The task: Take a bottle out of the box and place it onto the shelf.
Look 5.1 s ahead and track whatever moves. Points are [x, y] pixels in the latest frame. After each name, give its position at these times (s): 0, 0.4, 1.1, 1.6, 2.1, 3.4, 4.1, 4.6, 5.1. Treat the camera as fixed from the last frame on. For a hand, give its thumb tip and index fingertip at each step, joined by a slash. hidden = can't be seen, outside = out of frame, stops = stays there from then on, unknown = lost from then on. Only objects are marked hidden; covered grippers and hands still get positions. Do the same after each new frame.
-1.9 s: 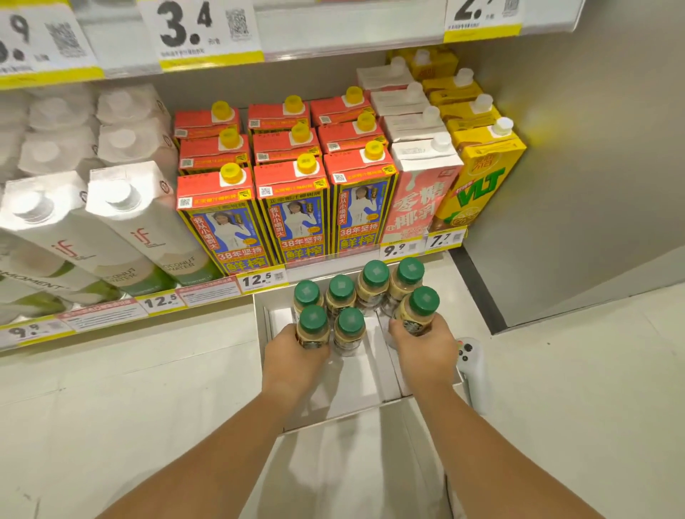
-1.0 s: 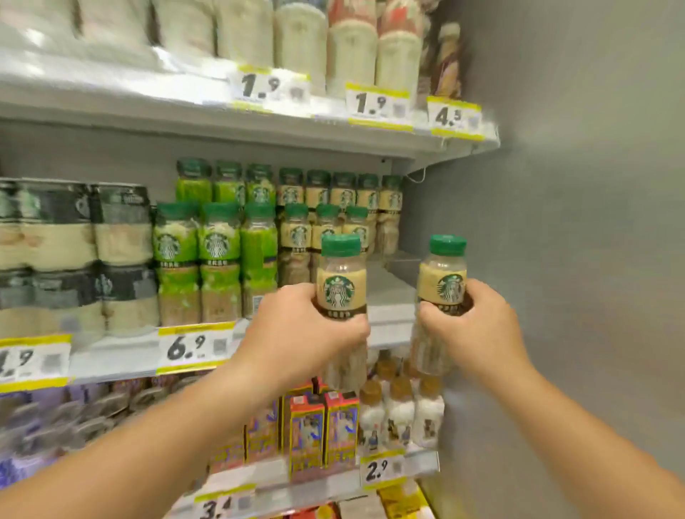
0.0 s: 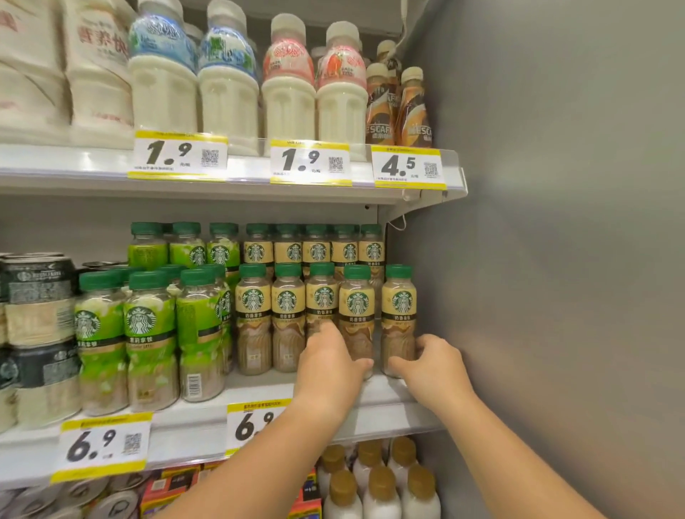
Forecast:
Starbucks coffee bottle with green cap: [398, 319] [389, 320] [385, 314] stops
Starbucks coffee bottle with green cap: outside outside outside outside outside outside outside outside [241, 316]
Starbucks coffee bottle with green cap: outside outside outside outside outside outside outside outside [328, 324]
left hand: [372, 357]/[341, 342] [364, 359]/[349, 356] [354, 350]/[344, 341] [365, 347]/[346, 348] [333, 421]/[311, 347] outside outside outside [237, 309]/[220, 328]
right hand: [390, 361]/[404, 351] [379, 358]/[396, 354] [384, 348]/[396, 342] [385, 341]/[402, 327] [356, 402]/[384, 341] outside outside outside [295, 322]/[313, 329]

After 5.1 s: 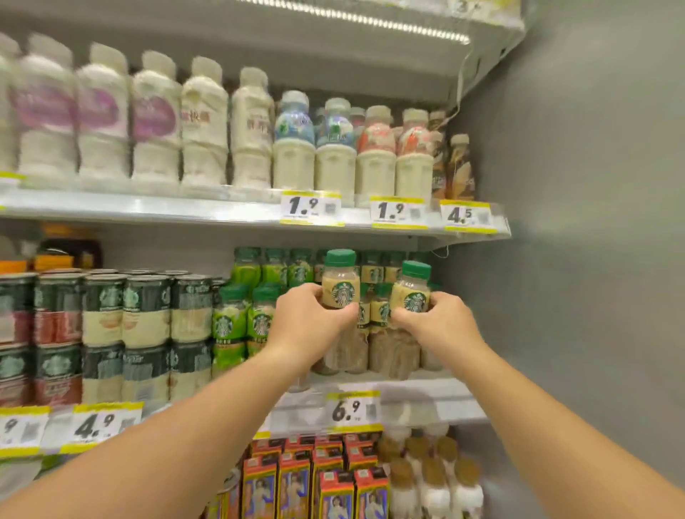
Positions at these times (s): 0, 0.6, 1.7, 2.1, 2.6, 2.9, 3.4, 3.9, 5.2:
Starbucks coffee bottle with green cap: [339, 310] [343, 325] [329, 318] stops
Starbucks coffee bottle with green cap: [406, 318] [378, 325] [357, 318] stops
Starbucks coffee bottle with green cap: outside outside outside outside outside outside outside outside [406, 316]
Starbucks coffee bottle with green cap: outside outside outside outside outside outside outside outside [433, 320]
left hand: [358, 303]/[345, 316] [362, 325]/[332, 313] [345, 351]/[328, 347] [334, 448]/[314, 388] outside outside outside outside [425, 308]/[396, 315]
right hand: [394, 313]/[404, 319] [367, 326]/[376, 320] [351, 351]/[372, 327] [357, 444]/[380, 390] outside outside outside outside [421, 309]/[432, 308]

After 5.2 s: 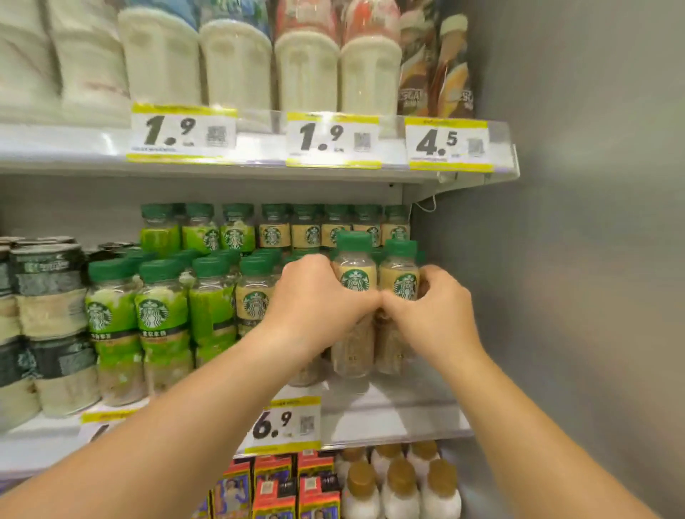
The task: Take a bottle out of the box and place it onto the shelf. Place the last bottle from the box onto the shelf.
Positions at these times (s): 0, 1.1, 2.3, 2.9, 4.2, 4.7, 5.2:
Starbucks coffee bottle with green cap: [397, 306] [385, 312] [397, 312] stops
Starbucks coffee bottle with green cap: outside outside outside outside outside [346, 486] [428, 298]
left hand: [380, 292]/[339, 302] [364, 345]/[321, 289] outside/[304, 440] outside outside outside [210, 458]/[255, 396]
right hand: [380, 290]/[398, 287] [376, 329]/[384, 302] [346, 494]/[392, 423] outside outside outside/[343, 474] [406, 296]/[431, 287]

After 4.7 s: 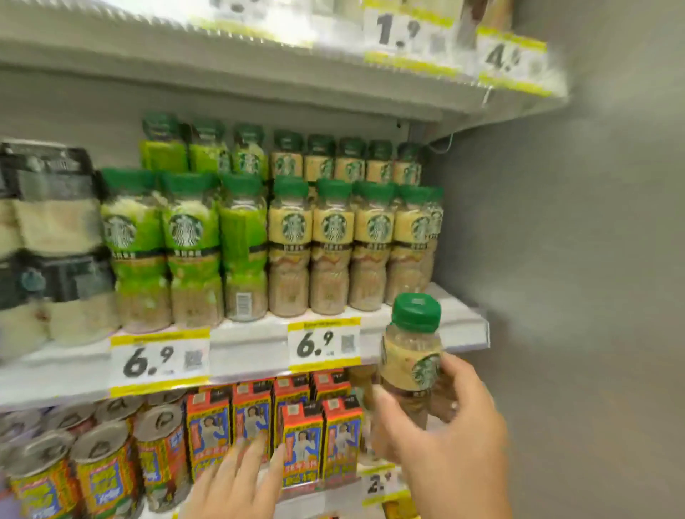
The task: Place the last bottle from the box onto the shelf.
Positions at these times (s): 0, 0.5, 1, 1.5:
Starbucks coffee bottle with green cap: [407, 375] [473, 207] [460, 220] [464, 217]
left hand: [275, 479]/[278, 472] [261, 359]/[302, 301] [296, 349]/[267, 297] [321, 324]/[286, 265]
right hand: [365, 407]/[405, 363] [452, 207]/[477, 199] [442, 247]/[455, 226] [445, 249]/[484, 222]

